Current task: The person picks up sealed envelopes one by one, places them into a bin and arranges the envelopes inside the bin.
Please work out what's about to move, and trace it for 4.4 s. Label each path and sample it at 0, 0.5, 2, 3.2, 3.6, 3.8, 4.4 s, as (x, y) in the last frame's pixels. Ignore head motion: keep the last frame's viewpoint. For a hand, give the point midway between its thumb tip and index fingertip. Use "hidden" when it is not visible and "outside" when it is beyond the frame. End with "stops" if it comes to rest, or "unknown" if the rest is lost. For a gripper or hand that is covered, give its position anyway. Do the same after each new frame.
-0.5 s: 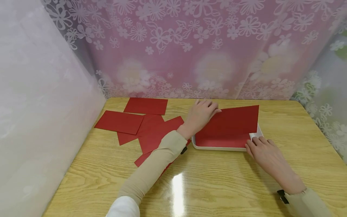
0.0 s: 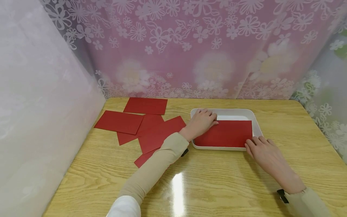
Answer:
red envelope: (160, 134) (160, 134) (160, 134) (163, 135) (162, 133) (162, 129) (161, 120)
left hand: (219, 123) (212, 129) (166, 118) (160, 131) (161, 128) (162, 123) (160, 111)

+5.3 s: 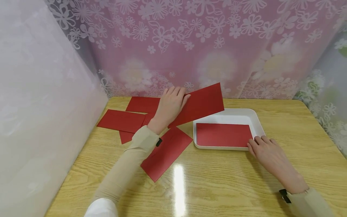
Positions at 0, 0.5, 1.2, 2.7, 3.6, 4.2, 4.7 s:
red envelope: (193, 105) (222, 107) (226, 130) (224, 137) stops
left hand: (190, 96) (218, 97) (225, 118) (209, 110) (173, 121) (164, 140) (163, 149)

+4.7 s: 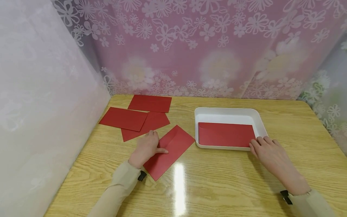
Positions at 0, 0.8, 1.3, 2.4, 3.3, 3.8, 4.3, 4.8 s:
red envelope: (167, 151) (166, 148) (160, 141) (179, 115) (231, 105) (229, 128) (228, 134) (227, 135)
left hand: (165, 148) (166, 144) (163, 132) (178, 102) (228, 95) (232, 115) (224, 126) (221, 113)

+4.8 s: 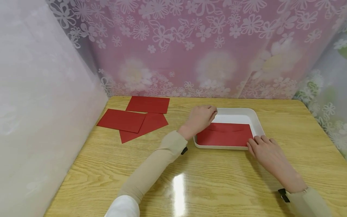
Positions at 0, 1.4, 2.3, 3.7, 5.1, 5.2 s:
red envelope: (122, 121) (120, 120) (125, 123) (140, 130) (142, 135) (142, 135)
red envelope: (146, 125) (146, 125) (151, 127) (167, 131) stops
left hand: (218, 113) (142, 117) (141, 129) (146, 126) (144, 132) (144, 133)

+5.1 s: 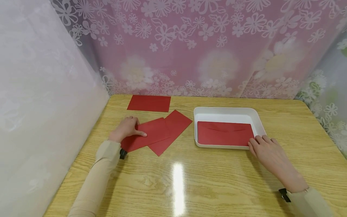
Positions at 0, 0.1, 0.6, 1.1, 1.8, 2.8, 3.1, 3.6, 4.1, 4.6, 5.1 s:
red envelope: (143, 134) (143, 134) (141, 131) (151, 122) (178, 113) (236, 114) (230, 126) (227, 131) stops
left hand: (145, 131) (145, 131) (143, 122) (151, 114) (175, 106) (235, 106) (233, 116) (227, 122) (222, 118) (208, 107) (180, 111)

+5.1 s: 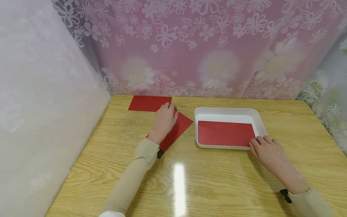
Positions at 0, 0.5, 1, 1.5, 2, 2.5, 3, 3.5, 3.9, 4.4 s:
red envelope: (171, 132) (168, 132) (169, 134) (169, 134) (167, 129) (168, 120) (173, 113) (201, 103) (228, 103) (235, 120)
left hand: (180, 111) (167, 125) (166, 133) (168, 132) (169, 121) (166, 111) (170, 104) (194, 95) (221, 95) (233, 111)

